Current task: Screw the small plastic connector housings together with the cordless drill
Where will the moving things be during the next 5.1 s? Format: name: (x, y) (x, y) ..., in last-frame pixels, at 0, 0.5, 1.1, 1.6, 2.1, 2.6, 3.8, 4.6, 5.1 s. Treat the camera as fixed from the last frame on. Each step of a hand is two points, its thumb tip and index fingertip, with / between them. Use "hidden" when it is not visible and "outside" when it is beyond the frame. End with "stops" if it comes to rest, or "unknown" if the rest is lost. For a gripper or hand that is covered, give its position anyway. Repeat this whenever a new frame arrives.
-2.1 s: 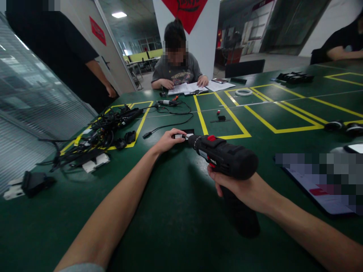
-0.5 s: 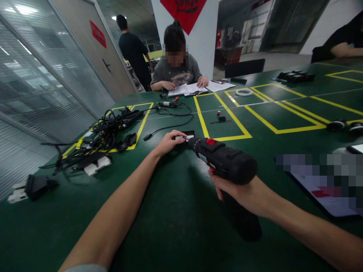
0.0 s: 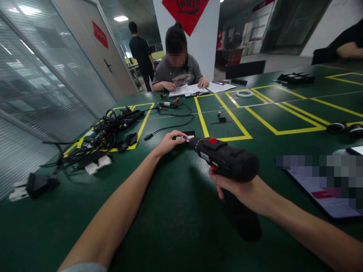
right hand: (210, 178)/(210, 180) (210, 178)/(210, 180) (212, 179)/(210, 178) (210, 181)/(211, 175) (210, 180)/(211, 180) (210, 180)/(211, 178) (210, 178)/(210, 181) (212, 175)/(216, 185) (212, 174)/(219, 187)

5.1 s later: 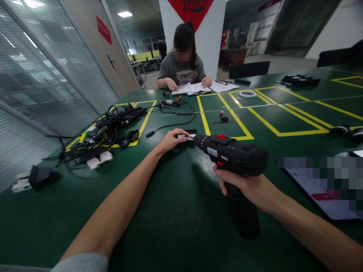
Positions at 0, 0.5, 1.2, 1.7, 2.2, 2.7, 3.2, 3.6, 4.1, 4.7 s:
black and red cordless drill: (237, 159) (242, 162) (238, 161) (225, 167) (224, 167) (227, 166) (227, 166) (228, 165) stops
right hand: (213, 171)/(220, 185) (219, 177)/(214, 177) (216, 175)/(215, 182) (204, 185)/(204, 183) (208, 188)/(210, 183) (209, 187)/(211, 183) (209, 185)/(211, 180) (209, 185)/(211, 181) stops

